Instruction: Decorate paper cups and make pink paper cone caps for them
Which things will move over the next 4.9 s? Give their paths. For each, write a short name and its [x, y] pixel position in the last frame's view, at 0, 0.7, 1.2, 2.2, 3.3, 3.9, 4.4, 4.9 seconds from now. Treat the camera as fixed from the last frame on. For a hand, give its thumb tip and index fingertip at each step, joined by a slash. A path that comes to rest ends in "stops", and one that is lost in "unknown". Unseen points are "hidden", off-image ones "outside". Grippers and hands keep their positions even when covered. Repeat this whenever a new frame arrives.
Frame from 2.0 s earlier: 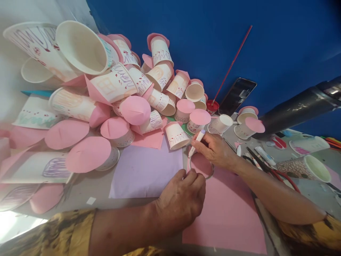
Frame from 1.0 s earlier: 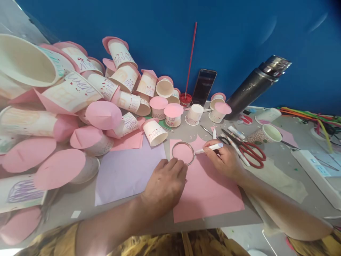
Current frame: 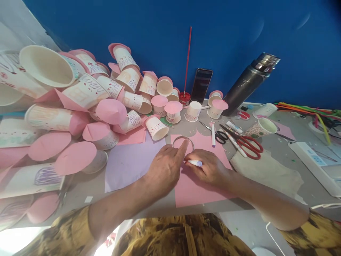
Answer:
pink paper sheet: [200, 186] [200, 186] [200, 186] [200, 186] [200, 171] [204, 171] [203, 170] [198, 145]
metal ring: [183, 146] [184, 147] [182, 146] [179, 144] [136, 155] [136, 155] [136, 155] hidden
white marker pen: [194, 163] [182, 135] [163, 149] [226, 130] [238, 122] stops
left hand: [175, 162]/[189, 142] [186, 181]/[188, 168] [191, 192]/[194, 181] [172, 160]/[178, 160] [177, 196]/[181, 181] [160, 187]/[176, 182] unknown
right hand: [189, 162]/[189, 165] [178, 134]/[183, 140] [166, 153]/[172, 155] [221, 130]/[219, 133] [218, 165]/[221, 163] [207, 142]/[207, 144] [233, 124]/[214, 138] [226, 129]/[223, 136]

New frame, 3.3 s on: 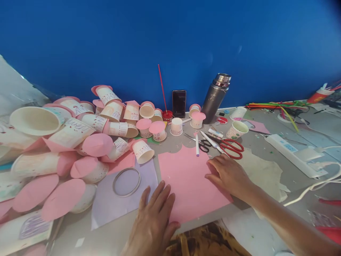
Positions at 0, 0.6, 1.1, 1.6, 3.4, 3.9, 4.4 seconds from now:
pink paper sheet: [191, 183] [193, 183] [189, 182] [181, 160] [162, 160] [162, 158] [162, 157]
black-handled scissors: [199, 142] [199, 142] [199, 142] hidden [198, 142] [198, 141] [213, 143]
left hand: [173, 215]/[175, 198] [154, 209]/[168, 200] unknown
right hand: [208, 174]/[210, 170] [194, 153]/[195, 154] [209, 134]/[199, 149] [204, 140]/[205, 145] [208, 146]/[204, 143] [211, 146]/[205, 141] [216, 144]/[212, 149]

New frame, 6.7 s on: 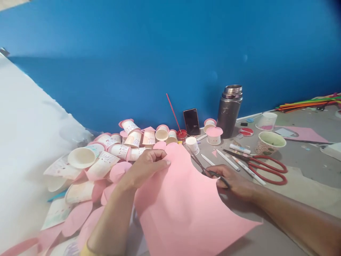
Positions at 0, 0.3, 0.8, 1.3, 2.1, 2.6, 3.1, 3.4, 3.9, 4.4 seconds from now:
pink paper sheet: [184, 206] [182, 207] [185, 205] [182, 206] [176, 207] [171, 212] [170, 211] [171, 211] [173, 215] [170, 217]
black-handled scissors: [207, 171] [208, 175] [209, 175] [208, 175] [205, 177] [205, 180] stops
right hand: [208, 185]/[214, 187] [208, 186]/[215, 190] [207, 184]/[214, 192] [206, 187]/[214, 190] [205, 192]/[216, 195] [209, 195]/[214, 196] [210, 198]/[214, 196] [206, 196]/[215, 196] [208, 196]/[215, 197] [209, 195]/[216, 197]

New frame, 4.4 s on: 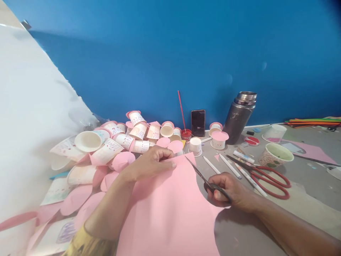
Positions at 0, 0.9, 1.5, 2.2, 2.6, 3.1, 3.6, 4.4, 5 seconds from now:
pink paper sheet: [169, 212] [163, 219] [160, 221] [151, 232] [148, 235] [140, 244] [142, 245] [144, 247] [142, 247]
black-handled scissors: [208, 183] [208, 186] [209, 187] [209, 190] [209, 191] [210, 195] stops
left hand: [175, 165]/[165, 169] [172, 170]/[162, 174] [174, 172]/[160, 168] [172, 176]/[161, 176] [172, 178]/[161, 176] [170, 182]/[162, 180] stops
right hand: [212, 197]/[216, 200] [211, 201]/[216, 201] [212, 203]/[216, 203] [213, 208]/[217, 206] [212, 210]/[217, 208] [214, 214]/[219, 211] [214, 213]/[218, 211] [217, 216]/[221, 214] [214, 211]/[221, 210]

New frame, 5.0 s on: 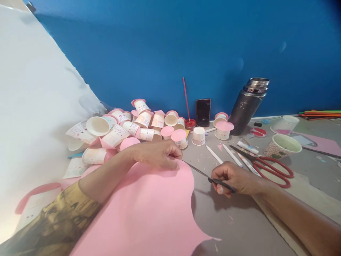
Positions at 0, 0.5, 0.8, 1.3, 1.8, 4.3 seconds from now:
pink paper sheet: [147, 213] [174, 204] [186, 168] [176, 170] [159, 167] [160, 166]
black-handled scissors: [210, 179] [220, 153] [226, 150] [233, 155] [205, 172] [204, 177]
left hand: [174, 166]/[165, 162] [202, 162]/[201, 163] outside/[243, 255] [227, 197]/[210, 173] [167, 157]/[175, 153] [166, 162]/[181, 160]
right hand: [212, 191]/[219, 192] [208, 170]/[210, 161] [213, 157]/[219, 158] [214, 170]/[210, 157] [208, 175]/[204, 189] [200, 184]/[214, 195]

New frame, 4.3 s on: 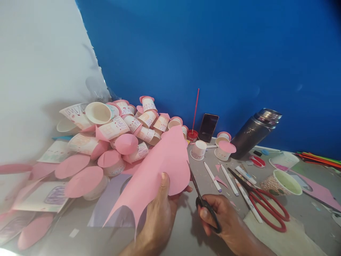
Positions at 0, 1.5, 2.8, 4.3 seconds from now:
black-handled scissors: [200, 199] [201, 201] [198, 204] [198, 206]
left hand: [163, 172]/[178, 172] [170, 171]/[179, 171] [166, 180]/[178, 182] [163, 185]/[157, 174]
right hand: [198, 209]/[207, 224] [198, 211]/[208, 225] [199, 216]/[204, 230] [199, 219]/[202, 232]

